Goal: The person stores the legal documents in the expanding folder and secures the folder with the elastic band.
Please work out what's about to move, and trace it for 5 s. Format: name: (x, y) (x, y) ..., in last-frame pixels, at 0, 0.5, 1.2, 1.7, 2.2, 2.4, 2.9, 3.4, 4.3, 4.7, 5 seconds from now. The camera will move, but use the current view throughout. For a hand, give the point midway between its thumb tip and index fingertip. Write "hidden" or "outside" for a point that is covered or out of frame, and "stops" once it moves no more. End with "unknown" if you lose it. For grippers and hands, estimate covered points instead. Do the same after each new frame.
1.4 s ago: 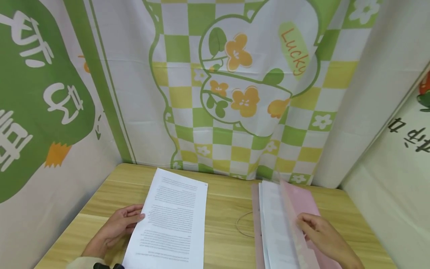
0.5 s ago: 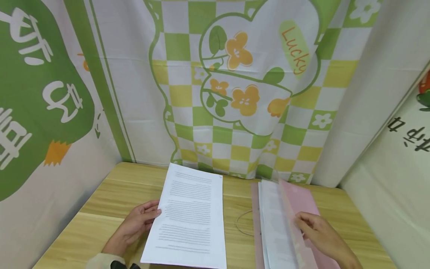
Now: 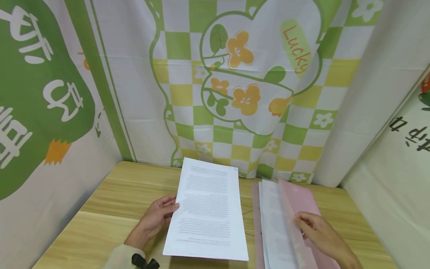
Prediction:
white printed documents: (208, 207) (222, 209) (238, 212) (246, 214) (253, 215) (252, 215) (255, 214) (259, 217) stops
pink expanding folder: (294, 227) (295, 227) (299, 227) (301, 228) (304, 228) (303, 227) (303, 226) (301, 226) (299, 226) (297, 225) (294, 224)
left hand: (184, 200) (197, 200) (214, 201) (221, 202) (227, 202) (226, 201) (231, 200) (237, 203) (246, 206) stops
right hand: (298, 222) (299, 222) (300, 223) (300, 223) (298, 223) (298, 223) (295, 222) (291, 223) (285, 221) (281, 221) (279, 221)

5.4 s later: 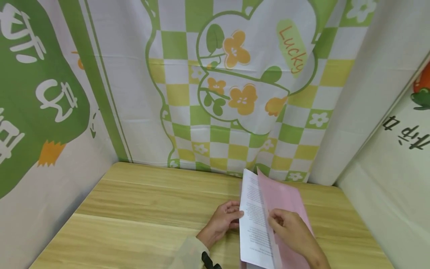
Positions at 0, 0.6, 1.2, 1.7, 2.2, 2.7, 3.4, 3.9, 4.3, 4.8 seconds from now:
white printed documents: (256, 219) (252, 221) (249, 222) (248, 224) (239, 223) (239, 223) hidden hidden hidden hidden
pink expanding folder: (286, 223) (278, 223) (271, 223) (270, 224) (268, 223) stops
thin elastic band: hidden hidden hidden hidden hidden (228, 220) (220, 220) stops
left hand: (246, 207) (248, 211) (250, 214) (249, 214) (244, 215) (238, 216) (227, 214) (222, 214) stops
right hand: (270, 219) (263, 219) (257, 220) (254, 220) (245, 221) (246, 220) (256, 220) (258, 220) stops

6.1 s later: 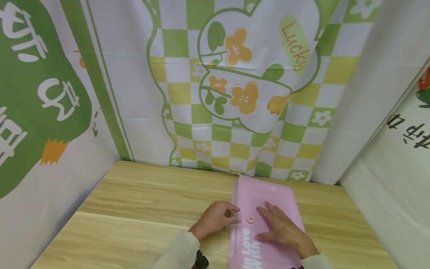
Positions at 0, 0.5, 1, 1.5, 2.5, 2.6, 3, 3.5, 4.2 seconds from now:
thin elastic band: (236, 217) (243, 218) (246, 217) (248, 217) stops
left hand: (243, 214) (247, 217) (249, 218) (252, 218) stops

